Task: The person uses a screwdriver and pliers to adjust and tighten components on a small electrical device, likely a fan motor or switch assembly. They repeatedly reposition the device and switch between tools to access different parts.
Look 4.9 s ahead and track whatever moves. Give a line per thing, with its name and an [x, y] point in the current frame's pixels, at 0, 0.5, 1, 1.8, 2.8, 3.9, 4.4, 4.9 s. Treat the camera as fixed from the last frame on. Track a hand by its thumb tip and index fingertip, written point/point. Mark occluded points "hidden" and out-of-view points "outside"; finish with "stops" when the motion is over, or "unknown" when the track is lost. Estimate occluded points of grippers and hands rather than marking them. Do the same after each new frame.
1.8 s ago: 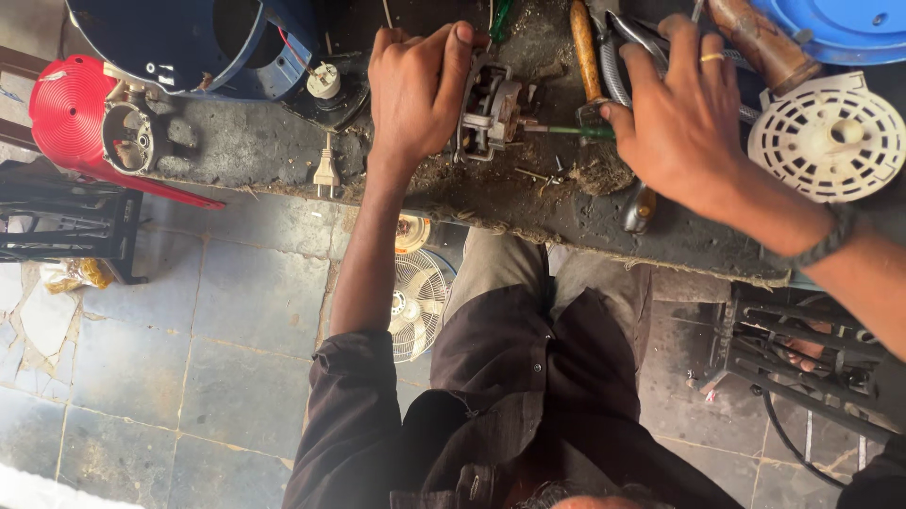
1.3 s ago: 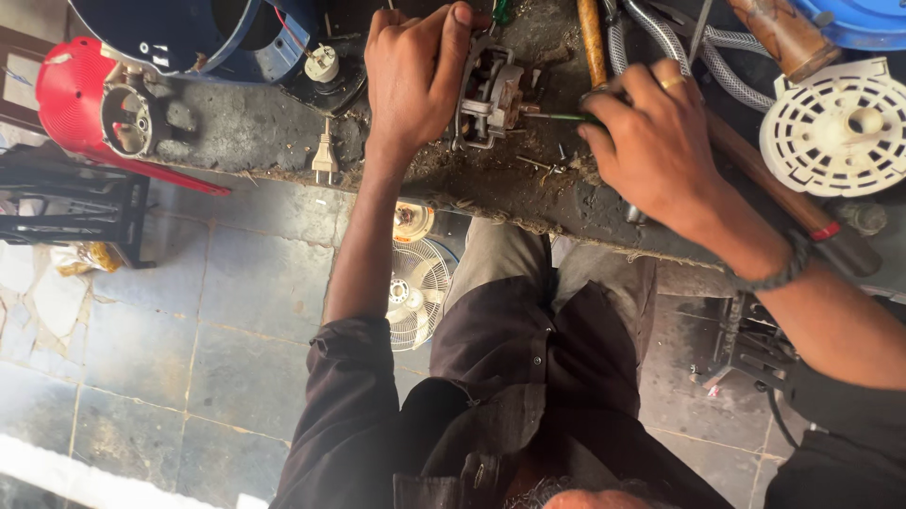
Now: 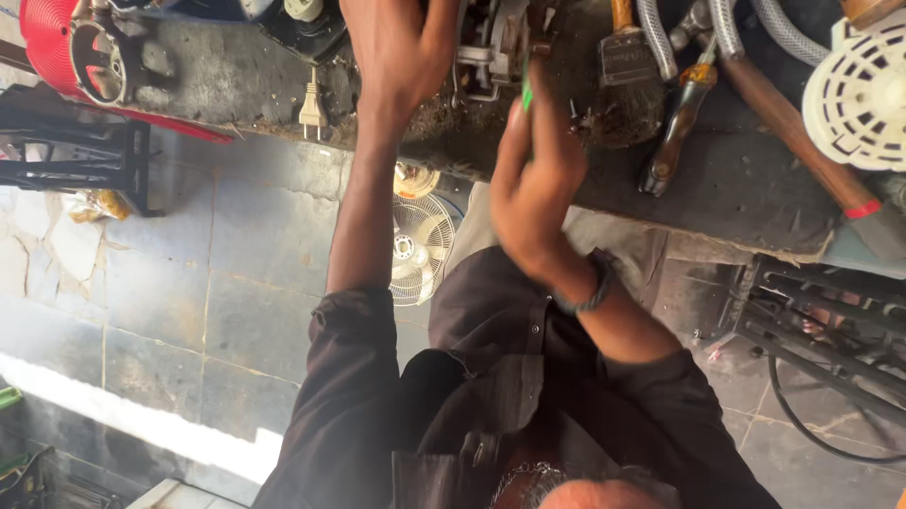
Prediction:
small green screwdriver: [527, 93] [526, 98] [525, 65] [548, 103] [533, 67] [513, 116] outside outside
left hand: outside/[437, 2] outside/[441, 22] unknown
right hand: [525, 115]/[535, 74] [520, 110]/[529, 63] [531, 106]/[534, 67] [537, 94]/[538, 64] [530, 90]/[533, 54] [497, 120]/[512, 71] [587, 11]/outside [557, 81]/[573, 52]

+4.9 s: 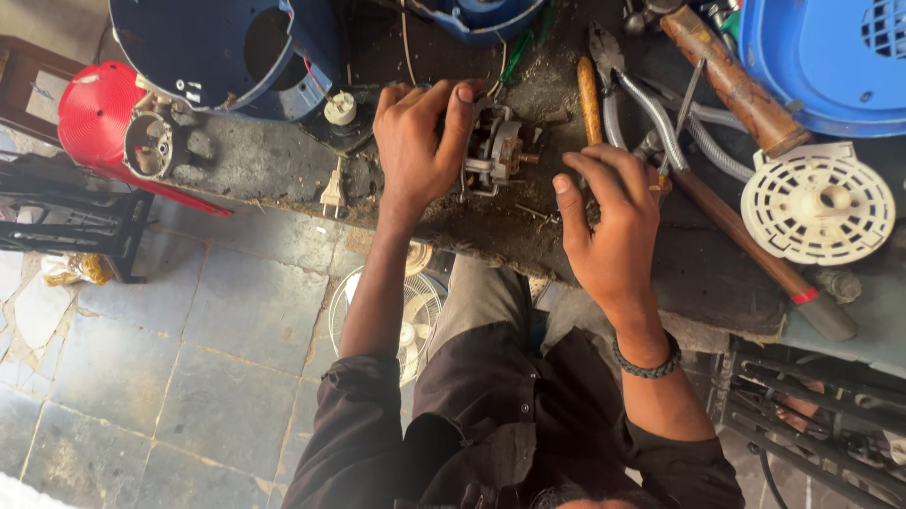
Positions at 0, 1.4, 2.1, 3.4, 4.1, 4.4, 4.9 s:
small electric motor: [488, 147] [490, 149] [486, 151] [479, 185] [490, 105] [487, 96] [472, 148]
left hand: [463, 87]/[475, 85] [465, 89]/[475, 89] [463, 88]/[476, 90] [453, 238]/[517, 133] [531, 128]/[509, 59] [504, 93]/[489, 48] [498, 175]/[495, 147]
right hand: [557, 180]/[570, 159] [608, 151]/[638, 113] [608, 150]/[636, 90] [620, 148]/[633, 102] [615, 147]/[637, 90] [614, 146]/[625, 97] [615, 155]/[618, 91]

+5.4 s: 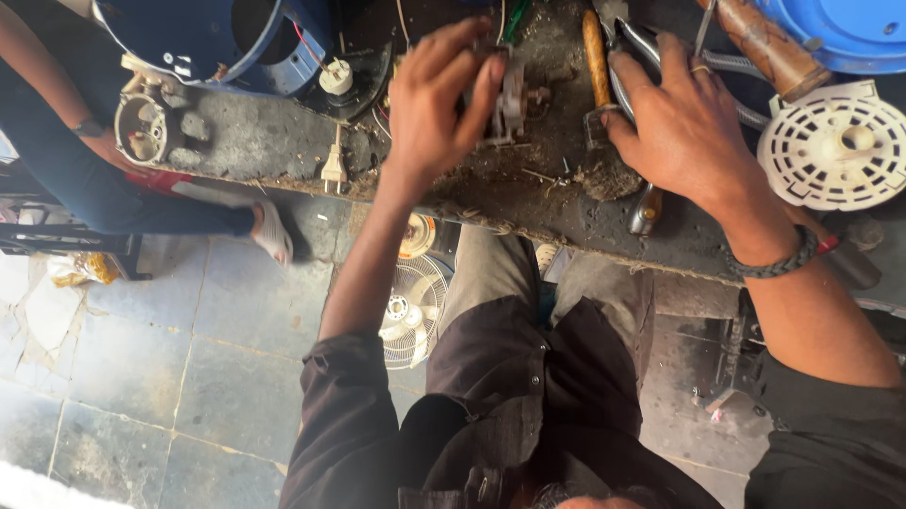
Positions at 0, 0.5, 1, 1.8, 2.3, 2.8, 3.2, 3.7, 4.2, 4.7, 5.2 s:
pliers with hose-covered handles: [626, 40] [626, 40] [626, 40] [624, 43] [757, 19] [615, 69] [587, 93] [590, 90] [591, 97] [600, 81] [588, 70]
left hand: [494, 68]/[485, 62] [497, 65]/[488, 57] [496, 73]/[489, 61] [478, 73]/[478, 34] [477, 90]/[484, 50] [472, 66]/[490, 42] [465, 68]/[487, 42] [470, 69]/[490, 43] [474, 71]/[489, 54] [478, 63]/[479, 55] [467, 58]/[482, 41]
right hand: [611, 125]/[618, 57] [613, 110]/[619, 34] [621, 28]/[658, 39] [615, 118]/[612, 13] outside [642, 121]/[648, 109] [643, 137]/[633, 55] [629, 135]/[649, 86] [641, 137]/[657, 102] [671, 112]/[669, 50] [640, 78]/[650, 35]

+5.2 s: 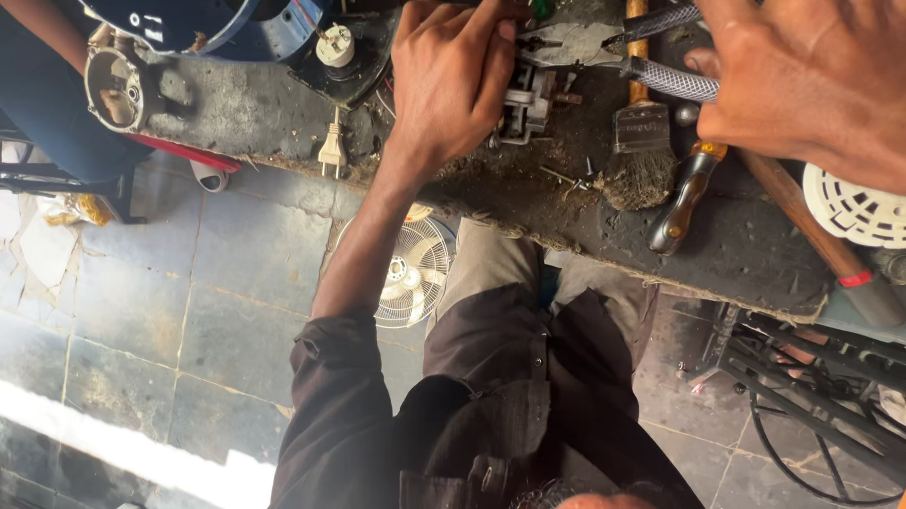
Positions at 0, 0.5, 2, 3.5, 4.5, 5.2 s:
small electric motor: [518, 99] [516, 105] [519, 101] [516, 86] [497, 107] [497, 107]
pliers with hose-covered handles: [630, 49] [629, 40] [658, 61] stops
metal tubular socket wrench: hidden hidden hidden hidden [752, 215] [625, 146]
thin pale green screwdriver: hidden hidden hidden hidden [747, 113] [704, 126]
left hand: [495, 35]/[513, 13] [496, 38]/[500, 14] [495, 56]/[511, 28] [495, 43]/[508, 12] [472, 122]/[479, 93] [595, 216]/[604, 200]
right hand: [690, 65]/[711, 16] [713, 94]/[732, 69] [684, 152]/[714, 104] [681, 0]/outside [765, 168]/[751, 169] [813, 135]/[841, 93]

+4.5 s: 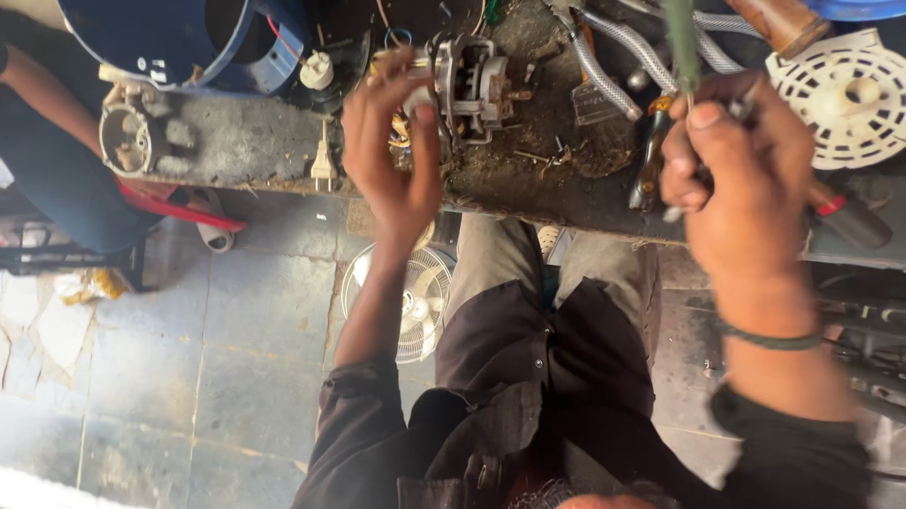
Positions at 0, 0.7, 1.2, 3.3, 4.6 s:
metal tubular socket wrench: [708, 158] [585, 115] [560, 97] [526, 105] hidden
thin pale green screwdriver: [685, 57] [649, 78] [626, 92] hidden hidden
dark green screwdriver: [491, 10] hidden hidden hidden [575, 63]
left hand: [423, 99]/[425, 70] [563, 188]/[575, 174] [559, 164]/[567, 145] [543, 173]/[548, 152] unknown
right hand: [710, 108]/[701, 114] [738, 57]/[761, 14] [613, 126]/[612, 103] [597, 43]/[609, 54] [587, 46]/[588, 67]

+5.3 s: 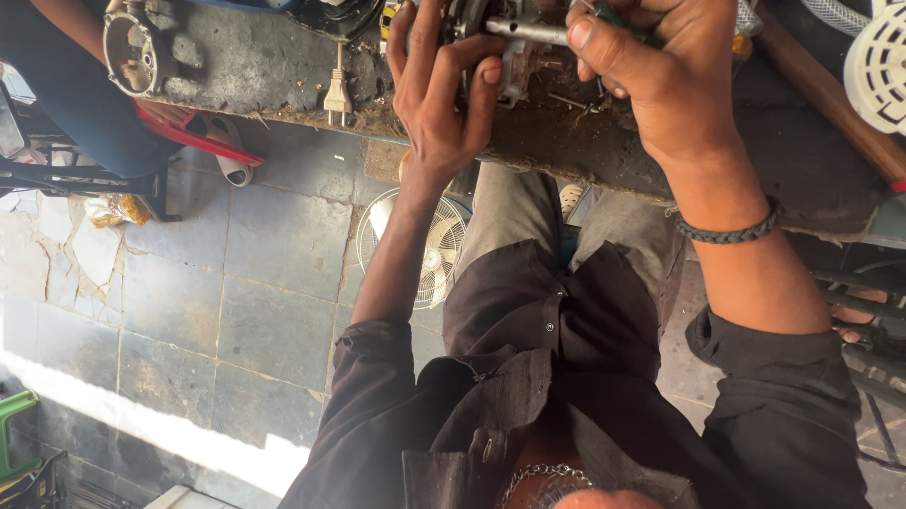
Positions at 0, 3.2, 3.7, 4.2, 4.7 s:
small electric motor: [478, 49] [471, 24] [472, 27] [469, 27] [478, 21]
metal tubular socket wrench: [535, 31] outside [569, 6] [566, 11] outside
dark green screwdriver: [602, 21] hidden hidden outside outside
left hand: [493, 58]/[487, 37] [530, 15]/outside [529, 24]/outside [527, 26]/outside [530, 9]/outside

